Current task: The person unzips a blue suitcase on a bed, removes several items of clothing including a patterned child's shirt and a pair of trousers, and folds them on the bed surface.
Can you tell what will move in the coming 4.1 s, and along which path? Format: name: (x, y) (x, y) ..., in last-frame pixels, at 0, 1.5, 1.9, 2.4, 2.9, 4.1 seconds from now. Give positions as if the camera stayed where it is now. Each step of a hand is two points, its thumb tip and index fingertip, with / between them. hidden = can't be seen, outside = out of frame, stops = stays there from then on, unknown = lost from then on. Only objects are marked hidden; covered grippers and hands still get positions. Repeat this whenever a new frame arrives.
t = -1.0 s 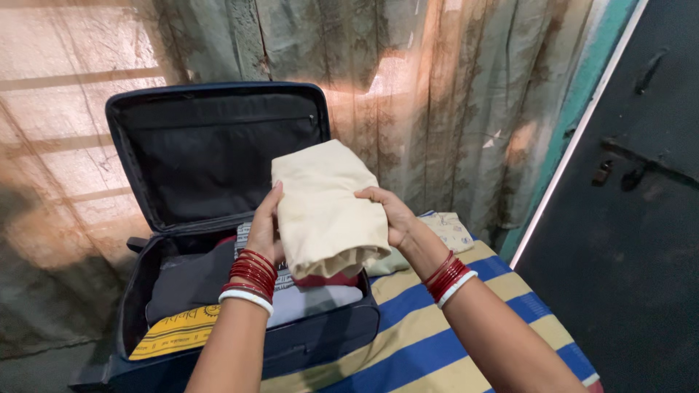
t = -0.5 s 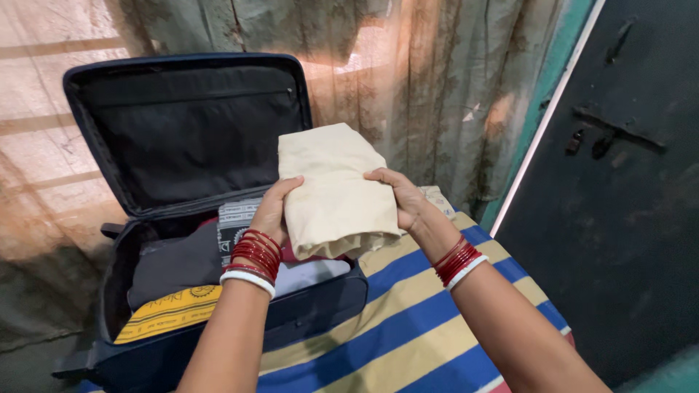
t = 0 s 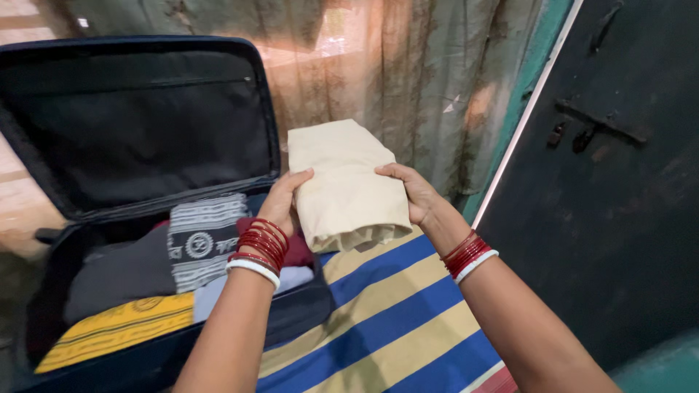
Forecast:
folded cream trousers: (345, 186) (404, 167) (390, 205) (392, 204) (388, 209) (390, 204)
left hand: (310, 170)/(319, 163) (355, 192)/(358, 199) (381, 224)/(376, 229) (379, 220)/(375, 226) (370, 233)/(363, 233) (389, 232)/(369, 200)
right hand: (379, 170)/(363, 171) (421, 169)/(423, 160) (395, 222)/(393, 228) (415, 206)/(414, 210) (415, 219)/(419, 217) (394, 208)/(394, 191)

